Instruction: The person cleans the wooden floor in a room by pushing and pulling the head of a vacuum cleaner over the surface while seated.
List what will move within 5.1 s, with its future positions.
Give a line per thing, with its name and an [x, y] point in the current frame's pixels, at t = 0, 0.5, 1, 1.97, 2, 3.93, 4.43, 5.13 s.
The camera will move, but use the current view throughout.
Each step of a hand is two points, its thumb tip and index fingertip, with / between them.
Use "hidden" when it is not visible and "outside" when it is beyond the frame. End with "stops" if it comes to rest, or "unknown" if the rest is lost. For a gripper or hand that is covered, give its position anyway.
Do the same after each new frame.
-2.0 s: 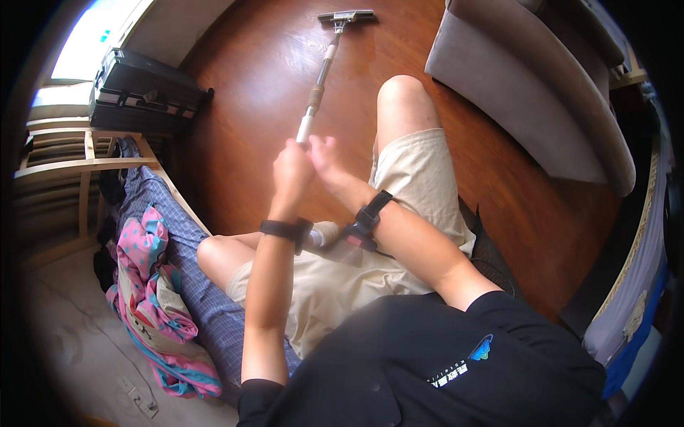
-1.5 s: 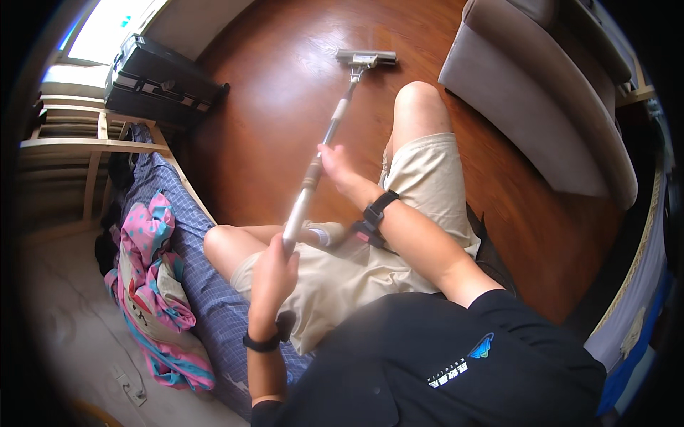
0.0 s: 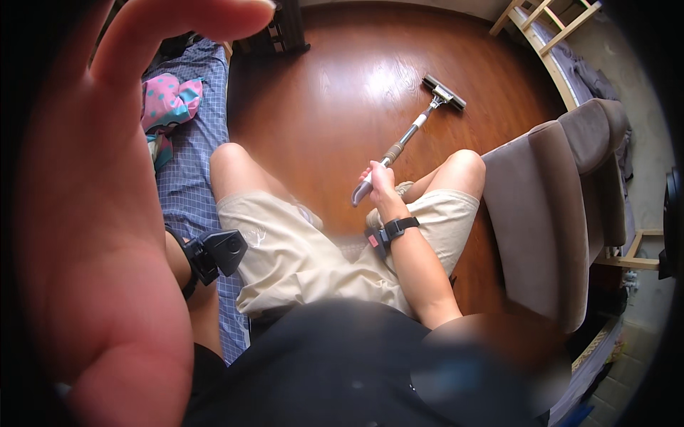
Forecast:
sponge mop with silver and white pole: [408, 135] [409, 134] [419, 145] [405, 140] [408, 143] [415, 143] [407, 136] [415, 132]
right hand: [373, 156]/[372, 161] [373, 157]/[372, 162] [371, 159]/[370, 163] [361, 163]/[361, 168] [362, 162]/[362, 167] [369, 164]/[369, 169] [367, 164]/[365, 167] [381, 167]/[384, 171]

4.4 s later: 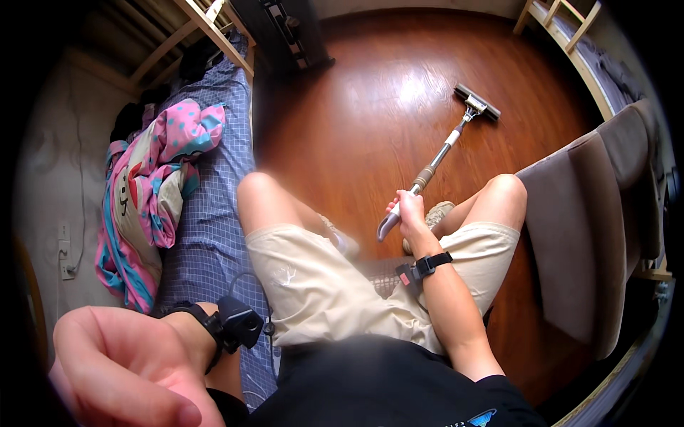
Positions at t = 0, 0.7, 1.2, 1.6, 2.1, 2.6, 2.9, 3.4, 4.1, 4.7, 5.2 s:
sponge mop with silver and white pole: [439, 157] [448, 154] [388, 189] [378, 196] [344, 159] [355, 162] [384, 207] [386, 199] [325, 140] [409, 226] [389, 188]
left hand: outside [233, 206]/[266, 194] [396, 173]/[395, 184] [391, 176]/[397, 185] [375, 156]/[360, 163] [369, 161]/[375, 172] [396, 180]/[398, 189] [388, 179]/[392, 187] [352, 159]/[365, 167] [423, 211]/[425, 223] [411, 187]/[395, 189]
right hand: [399, 190]/[397, 193] [413, 194]/[417, 197] [384, 281]/[391, 273] [442, 302]/[445, 294] [378, 231]/[388, 238] [392, 236]/[402, 244] [454, 330]/[462, 311] [457, 305]/[470, 289] [367, 195]/[381, 191] [469, 357]/[474, 332] [421, 294]/[425, 297]

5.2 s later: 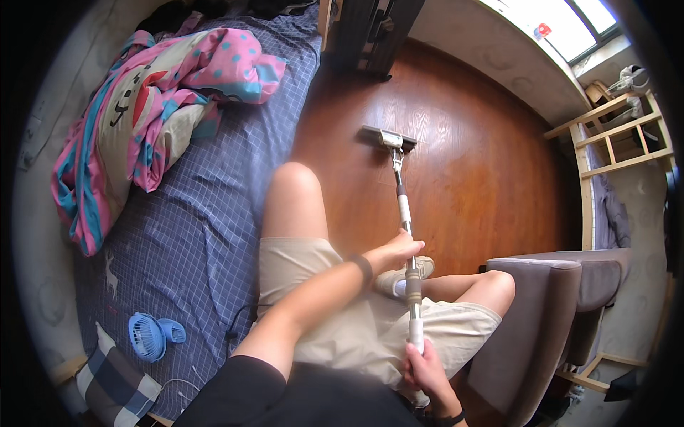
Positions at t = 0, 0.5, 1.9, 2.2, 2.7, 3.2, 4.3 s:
sponge mop with silver and white pole: [408, 235] [416, 165] [434, 169] [440, 174] [429, 243] [433, 183] [394, 246]
left hand: [423, 241]/[402, 233] [421, 206]/[419, 220] [431, 219]/[432, 233] [422, 220]/[417, 224] [438, 257]/[426, 258] [423, 236]/[420, 249] [344, 351]/[335, 325]
right hand: [409, 342]/[410, 345] [427, 236]/[423, 242] [433, 224]/[427, 236] [448, 233]/[441, 240] [418, 347]/[416, 347] [419, 247]/[415, 255] [387, 216]/[379, 223]

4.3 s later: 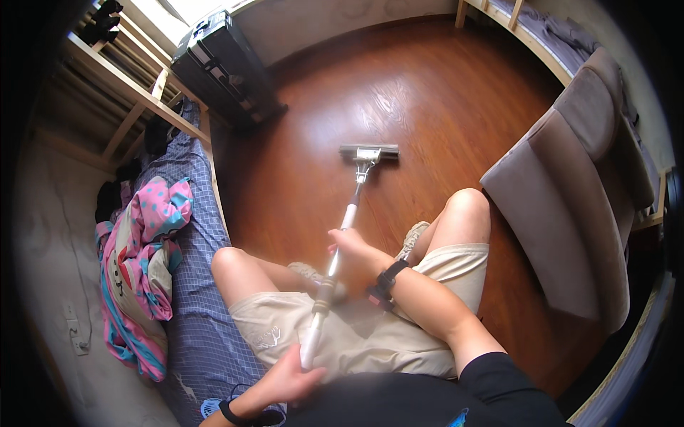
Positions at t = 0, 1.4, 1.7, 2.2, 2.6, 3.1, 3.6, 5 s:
sponge mop with silver and white pole: [339, 250] [358, 202] [347, 238] [364, 193] [388, 136] [373, 201] [372, 207] [367, 232]
left hand: [326, 365]/[314, 345] [337, 307]/[327, 301] [312, 352]/[301, 339] [334, 283]/[329, 281] [366, 203]/[364, 206] [344, 304]/[334, 293] [326, 300]/[322, 293] [328, 335]/[324, 326]
right hand: [330, 226]/[332, 234] [346, 195]/[346, 204] [346, 218]/[345, 222] [346, 207]/[346, 214] [376, 182]/[360, 191] [364, 191]/[360, 201] [357, 202]/[359, 208] [356, 216]/[360, 221]

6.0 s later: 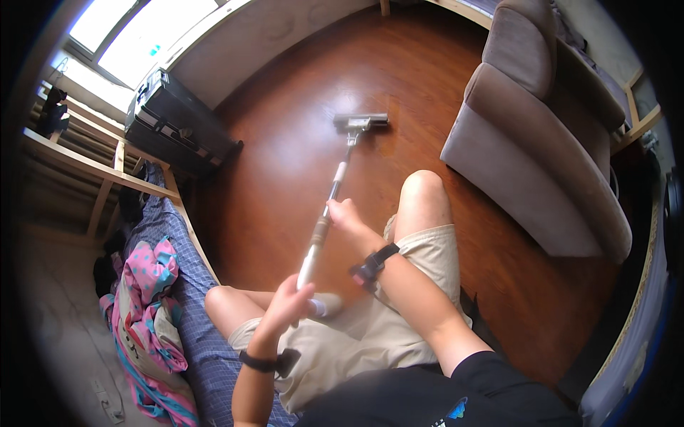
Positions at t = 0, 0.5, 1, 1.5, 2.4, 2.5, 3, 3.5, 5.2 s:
sponge mop with silver and white pole: [332, 195] [333, 245] [335, 166] [315, 267] [325, 146] [324, 150] [300, 261] [309, 250] [289, 250]
left hand: [314, 283]/[312, 286] [327, 345]/[324, 336] [340, 236]/[337, 243] [293, 381]/[295, 371] [325, 203]/[324, 214] [322, 215]/[320, 226] [272, 368]/[279, 361] [313, 338]/[313, 335] [299, 333]/[301, 326]
right hand: [327, 199]/[330, 210] [319, 237]/[334, 236] [329, 199]/[340, 198] [312, 240]/[321, 242] [327, 198]/[319, 210] [329, 195]/[324, 207] [300, 239]/[305, 252] [297, 230]/[308, 240] [285, 247]/[296, 241]

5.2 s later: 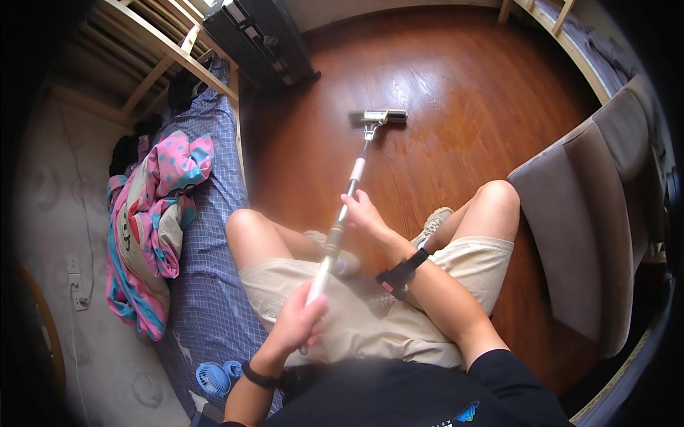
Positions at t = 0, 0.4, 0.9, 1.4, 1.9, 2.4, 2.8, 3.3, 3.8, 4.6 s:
sponge mop with silver and white pole: [348, 195] [361, 135] [349, 228] [360, 212] [410, 198] [439, 166] [355, 237] [390, 192] [441, 131] [397, 192]
left hand: [329, 286]/[331, 278] [363, 204]/[358, 202] [288, 359]/[284, 323] [265, 278]/[262, 264] [349, 275]/[340, 264] [395, 232]/[386, 231] [279, 337]/[280, 318] [326, 281]/[329, 267] [407, 186]/[403, 183] [331, 271]/[324, 260]
right hand: [342, 191]/[351, 190] [363, 178]/[359, 186] [351, 198]/[351, 208] [383, 181]/[380, 185] [416, 178]/[413, 182] [425, 167]/[420, 173] [347, 222]/[357, 224] [383, 184]/[380, 187] [426, 167]/[413, 174] [401, 175]/[395, 182]

